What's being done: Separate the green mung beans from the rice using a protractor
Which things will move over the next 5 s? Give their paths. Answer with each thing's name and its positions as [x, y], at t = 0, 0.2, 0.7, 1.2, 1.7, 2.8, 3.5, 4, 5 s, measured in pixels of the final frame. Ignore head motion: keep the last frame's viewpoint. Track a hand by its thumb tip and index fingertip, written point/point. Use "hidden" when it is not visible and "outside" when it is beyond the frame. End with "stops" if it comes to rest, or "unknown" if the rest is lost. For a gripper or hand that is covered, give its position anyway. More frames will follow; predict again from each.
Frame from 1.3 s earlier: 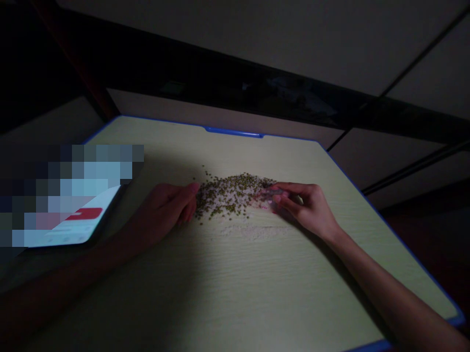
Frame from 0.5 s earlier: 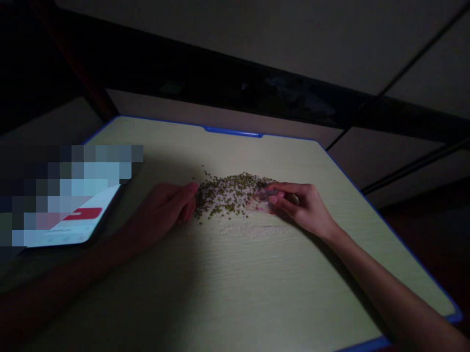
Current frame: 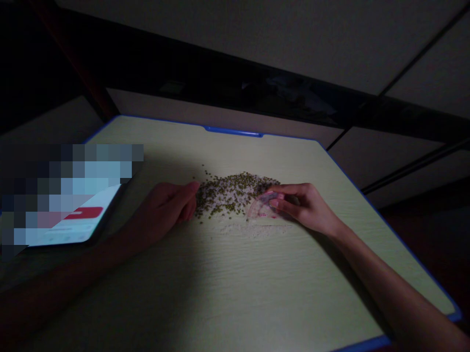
clear plastic protractor: [264, 208] [263, 210] [261, 212] [265, 202] [259, 199] [258, 208] [255, 212] [252, 210] [260, 201]
right hand: [270, 204]/[262, 200] [269, 207]/[261, 201] [268, 209]/[260, 204] [272, 199]/[263, 194] [267, 198]/[259, 192] [267, 204]/[259, 200] [263, 208]/[255, 204] [260, 208]/[251, 204] [267, 200]/[259, 196]

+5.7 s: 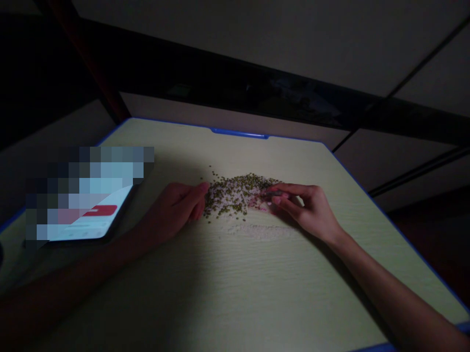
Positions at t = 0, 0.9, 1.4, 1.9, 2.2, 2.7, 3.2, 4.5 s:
clear plastic protractor: [263, 199] [263, 198] [265, 197] [263, 201] [263, 203] [263, 213] [260, 208] [260, 206]
right hand: [273, 200]/[265, 195] [273, 197]/[266, 192] [273, 197]/[266, 192] [272, 200]/[265, 194] [271, 202]/[263, 196] [269, 208]/[262, 204] [268, 206]/[260, 199] [269, 204]/[261, 198]

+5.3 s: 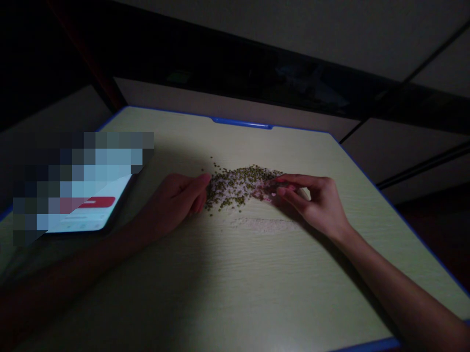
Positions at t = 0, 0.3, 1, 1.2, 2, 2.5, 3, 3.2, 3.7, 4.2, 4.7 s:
clear plastic protractor: [268, 191] [267, 190] [267, 192] [267, 192] [268, 200] [264, 200] [266, 193] stops
right hand: [279, 190]/[272, 184] [278, 191]/[271, 186] [279, 192]/[270, 186] [278, 192]/[270, 187] [278, 197]/[268, 191] [274, 198]/[264, 191] [279, 193]/[270, 189] stops

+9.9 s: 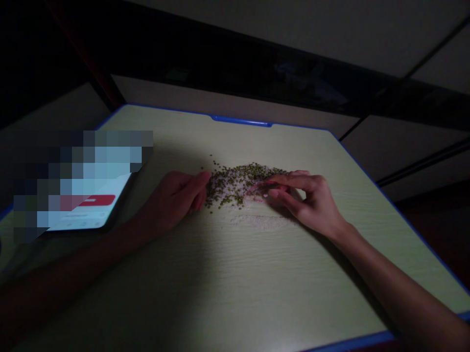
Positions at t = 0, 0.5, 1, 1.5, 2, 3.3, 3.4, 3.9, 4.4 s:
clear plastic protractor: [259, 191] [262, 197] [262, 202] [263, 197] [261, 195] [258, 201] [259, 199] [259, 196] [256, 199]
right hand: [271, 192]/[262, 185] [272, 194]/[262, 189] [272, 199]/[264, 195] [273, 194]/[264, 190] [271, 193]/[262, 187] [269, 198]/[259, 194] stops

